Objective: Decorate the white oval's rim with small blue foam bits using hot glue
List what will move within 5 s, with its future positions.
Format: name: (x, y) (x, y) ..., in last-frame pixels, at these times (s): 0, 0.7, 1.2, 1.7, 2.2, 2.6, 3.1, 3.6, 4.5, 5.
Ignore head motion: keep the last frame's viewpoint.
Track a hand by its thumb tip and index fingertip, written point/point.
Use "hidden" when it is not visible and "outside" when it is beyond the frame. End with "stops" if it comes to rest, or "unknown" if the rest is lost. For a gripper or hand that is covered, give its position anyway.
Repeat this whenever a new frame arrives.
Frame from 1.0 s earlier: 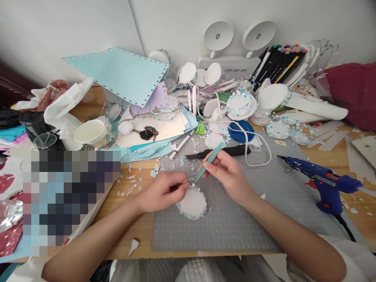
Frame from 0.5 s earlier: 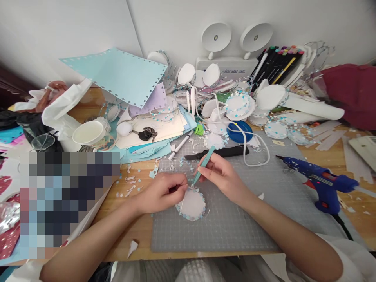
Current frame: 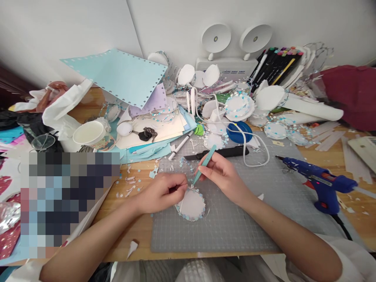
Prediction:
teal tweezers: (204, 164) (220, 151) (217, 162) (218, 163) (211, 170) (209, 168) (209, 168) (216, 161) (231, 153) (217, 161)
white oval with blue-dotted rim: (192, 204) (191, 205) (196, 214) stops
left hand: (183, 189)/(176, 195) (185, 187)/(176, 196) (192, 194)/(194, 198) (188, 176)/(188, 179) (187, 173)/(189, 177) (184, 168)/(188, 172) (183, 167)/(188, 173) (188, 174)/(190, 170) (187, 172)/(185, 177) (187, 172)/(185, 167)
right hand: (199, 166)/(203, 167) (216, 153)/(216, 153) (205, 166)/(208, 168) (205, 168)/(207, 168) (203, 173)/(204, 175) (202, 174)/(204, 173) (200, 171)/(201, 172) (205, 164)/(210, 164) (229, 154)/(233, 154) (206, 167)/(212, 167)

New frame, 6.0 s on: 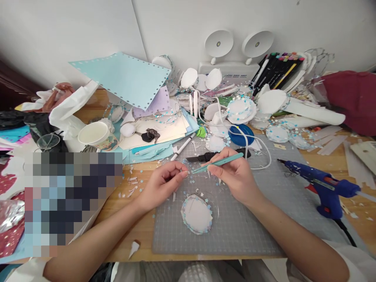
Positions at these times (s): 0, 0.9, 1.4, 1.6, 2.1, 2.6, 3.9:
teal tweezers: (218, 163) (217, 165) (217, 166) (217, 164) (220, 162) (210, 205) (166, 204)
left hand: (189, 173)/(188, 176) (191, 177)/(188, 180) (191, 178)/(189, 181) (191, 178)/(189, 181) (191, 178)/(189, 181) (189, 180)/(189, 193) (182, 180)/(176, 192)
right hand: (209, 167)/(214, 168) (206, 169)/(212, 169) (207, 168)/(212, 170) (207, 168)/(212, 168) (212, 164)/(217, 164) (208, 194)/(205, 201) (302, 191)/(334, 206)

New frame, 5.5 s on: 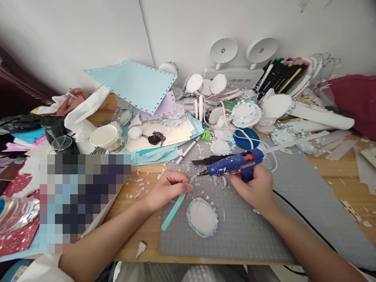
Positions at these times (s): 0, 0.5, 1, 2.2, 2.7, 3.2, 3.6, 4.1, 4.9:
teal tweezers: (175, 209) (175, 207) (175, 209) (175, 208) (175, 209) (179, 209) (183, 204) (249, 157) (220, 171)
blue hot glue gun: (237, 164) (238, 163) (237, 164) (240, 163) (342, 184) (326, 187) stops
left hand: (191, 187)/(185, 198) (191, 187)/(185, 198) (192, 187)/(185, 198) (192, 188)/(185, 198) (192, 186)/(186, 197) (191, 183)/(188, 197) (186, 176)/(172, 186) (194, 183)/(187, 198) (197, 195)/(191, 202)
right hand: (236, 171)/(244, 179) (235, 171)/(243, 178) (236, 171)/(245, 180) (233, 168)/(243, 175) (320, 184)/(338, 190) unknown

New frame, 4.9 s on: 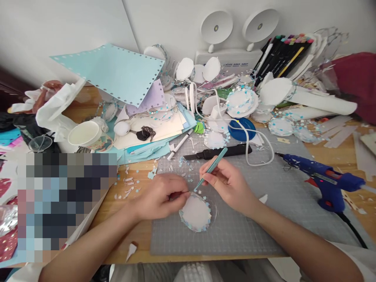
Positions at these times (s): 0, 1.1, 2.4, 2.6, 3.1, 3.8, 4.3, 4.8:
teal tweezers: (211, 168) (207, 169) (240, 157) (256, 154) (216, 173) (224, 172) (222, 177) (219, 176)
white oval with blue-dotted rim: (195, 212) (192, 212) (191, 216) (191, 220) stops
left hand: (188, 194)/(181, 203) (190, 195)/(182, 204) (190, 198)/(179, 208) (190, 200)/(180, 209) (186, 190)/(188, 196) (183, 173)/(186, 171) (186, 176)/(187, 176) (187, 177)/(186, 176)
right hand: (203, 173)/(203, 175) (201, 172)/(202, 173) (220, 156)/(230, 155) (234, 149)/(247, 151) (203, 174)/(210, 176) (207, 173)/(216, 175) (207, 178)/(218, 179) (205, 180)/(216, 178)

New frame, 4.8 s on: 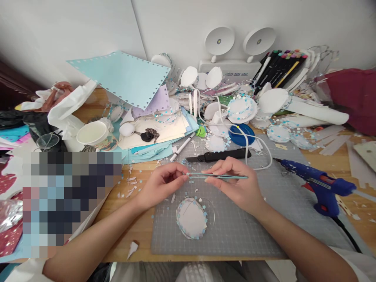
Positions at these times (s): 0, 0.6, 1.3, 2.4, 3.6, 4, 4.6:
teal tweezers: (221, 176) (228, 166) (223, 171) (164, 206) (156, 205) (156, 205) (159, 207)
blue hot glue gun: (318, 183) (318, 183) (318, 183) (318, 183) (318, 183) (326, 184) (238, 161)
left hand: (190, 177)/(189, 177) (191, 180)/(189, 183) (192, 182)/(191, 186) (176, 176)/(175, 192) (178, 181)/(169, 195) (177, 180)/(168, 195) (181, 186)/(170, 198)
right hand: (208, 180)/(218, 179) (219, 168)/(226, 169) (215, 171)/(225, 173) (203, 208)/(211, 205) unknown

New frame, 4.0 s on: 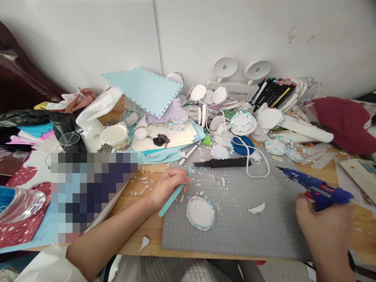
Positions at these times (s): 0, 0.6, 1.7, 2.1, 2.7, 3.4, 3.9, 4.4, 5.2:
teal tweezers: (172, 199) (174, 201) (175, 202) (175, 202) (175, 202) (175, 203) (177, 202) (182, 201) (200, 195)
blue hot glue gun: (317, 190) (243, 165) (235, 166) (235, 166) (234, 167) (234, 169) (329, 180) (310, 192) (310, 192)
left hand: (191, 178)/(182, 191) (193, 184)/(183, 194) (194, 185)/(184, 196) (194, 185)/(184, 196) (194, 186)/(184, 195) (194, 186)/(184, 196) (194, 183)/(186, 195) (194, 179)/(192, 194) (191, 169)/(178, 184)
right hand: (294, 198)/(308, 184) (234, 172)/(241, 178) (230, 175)/(239, 183) (231, 175)/(239, 183) (231, 175)/(238, 182) (231, 174)/(238, 182) (304, 183)/(313, 185) (310, 227)/(324, 229) (197, 185)/(188, 185)

